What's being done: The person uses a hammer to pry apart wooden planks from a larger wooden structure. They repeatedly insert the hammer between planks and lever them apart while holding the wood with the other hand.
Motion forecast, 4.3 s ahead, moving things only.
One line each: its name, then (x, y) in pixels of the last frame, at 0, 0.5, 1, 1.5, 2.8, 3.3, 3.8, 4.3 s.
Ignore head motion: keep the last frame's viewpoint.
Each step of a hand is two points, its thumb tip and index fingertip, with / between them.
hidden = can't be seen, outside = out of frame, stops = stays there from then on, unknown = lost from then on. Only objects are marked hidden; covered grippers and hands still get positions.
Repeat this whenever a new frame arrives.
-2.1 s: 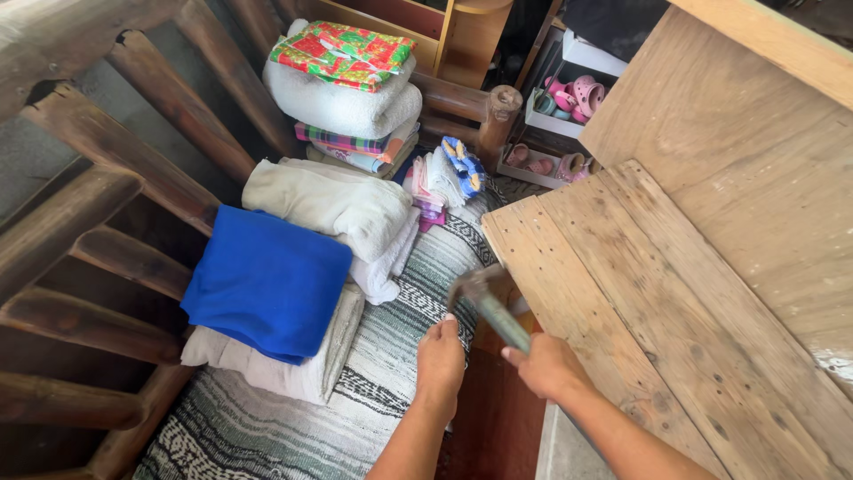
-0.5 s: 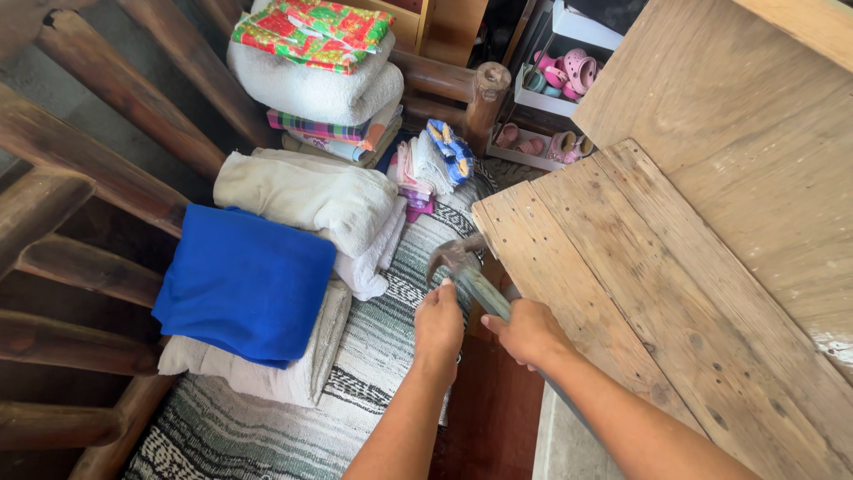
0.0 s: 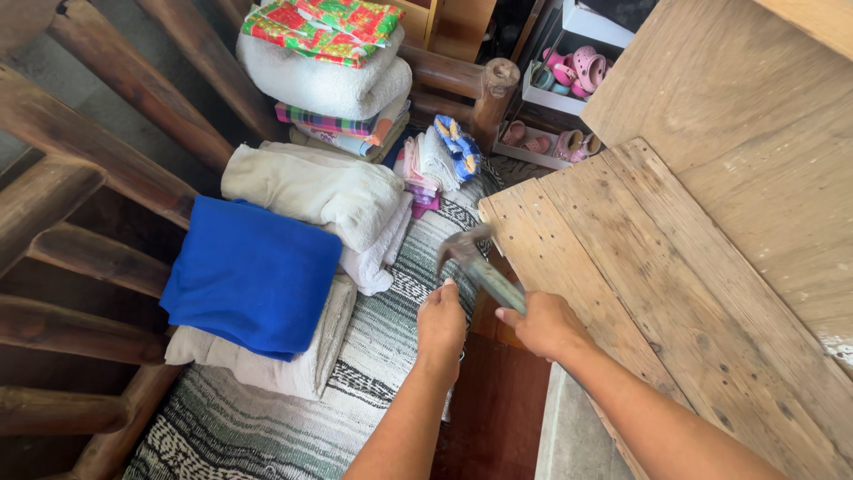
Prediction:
claw hammer with long gray-green handle: (510, 297) (503, 296) (491, 299) (497, 285) (499, 289) (505, 296) (504, 289) (497, 296)
right hand: (495, 312)/(519, 320) (490, 309)/(515, 327) (481, 311)/(508, 335) (483, 299)/(509, 324) (488, 307)/(515, 327) (492, 302)/(521, 320) (491, 302)/(518, 319) (483, 305)/(510, 319)

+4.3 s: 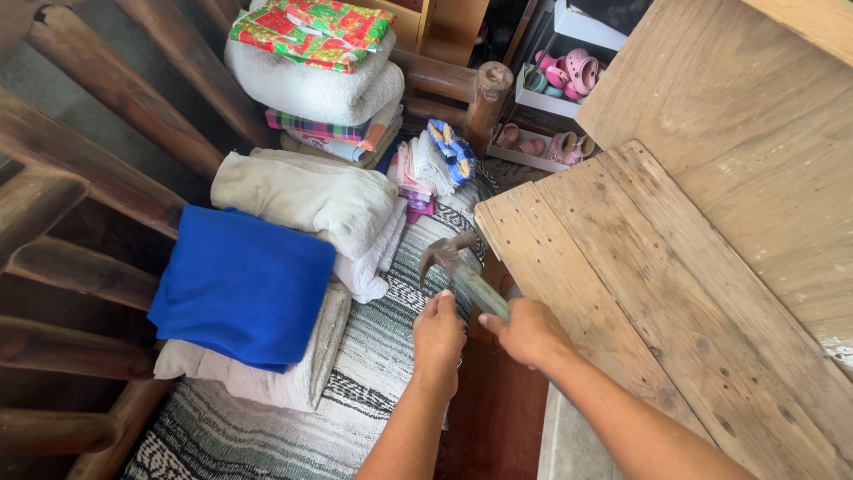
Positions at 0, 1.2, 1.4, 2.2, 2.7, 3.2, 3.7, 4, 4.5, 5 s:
claw hammer with long gray-green handle: (496, 307) (496, 294) (497, 304) (528, 341) (529, 363) (566, 395) (637, 405) (657, 416) (560, 314) (548, 225)
left hand: (447, 293)/(455, 292) (446, 293)/(451, 292) (448, 291)/(457, 291) (470, 297)/(475, 296) (480, 295)/(485, 294) (512, 307)/(523, 313) (649, 365)/(629, 378) (654, 379)/(640, 380) (595, 272)/(578, 270) (580, 193)/(567, 191)
right hand: (482, 316)/(509, 330) (483, 306)/(506, 323) (483, 315)/(512, 326) (515, 356)/(542, 366) (516, 377)/(544, 387) (553, 406)/(568, 419) (642, 413)/(627, 441) (656, 432)/(636, 429) (633, 290)/(672, 269) (596, 271)/(635, 233)

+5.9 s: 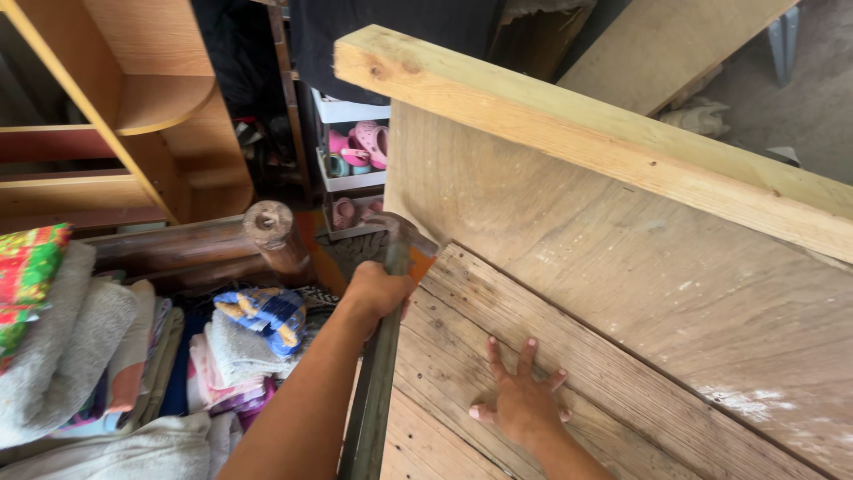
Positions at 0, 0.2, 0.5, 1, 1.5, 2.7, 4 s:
claw hammer with long gray-green handle: (385, 333) (386, 338) (388, 345) (378, 358) (377, 357) (361, 357) (380, 373)
left hand: (410, 284)/(406, 289) (409, 281)/(405, 286) (410, 281)/(405, 284) (414, 291)/(406, 291) (406, 296)/(398, 301) (408, 293)/(402, 294) (413, 306)/(404, 305)

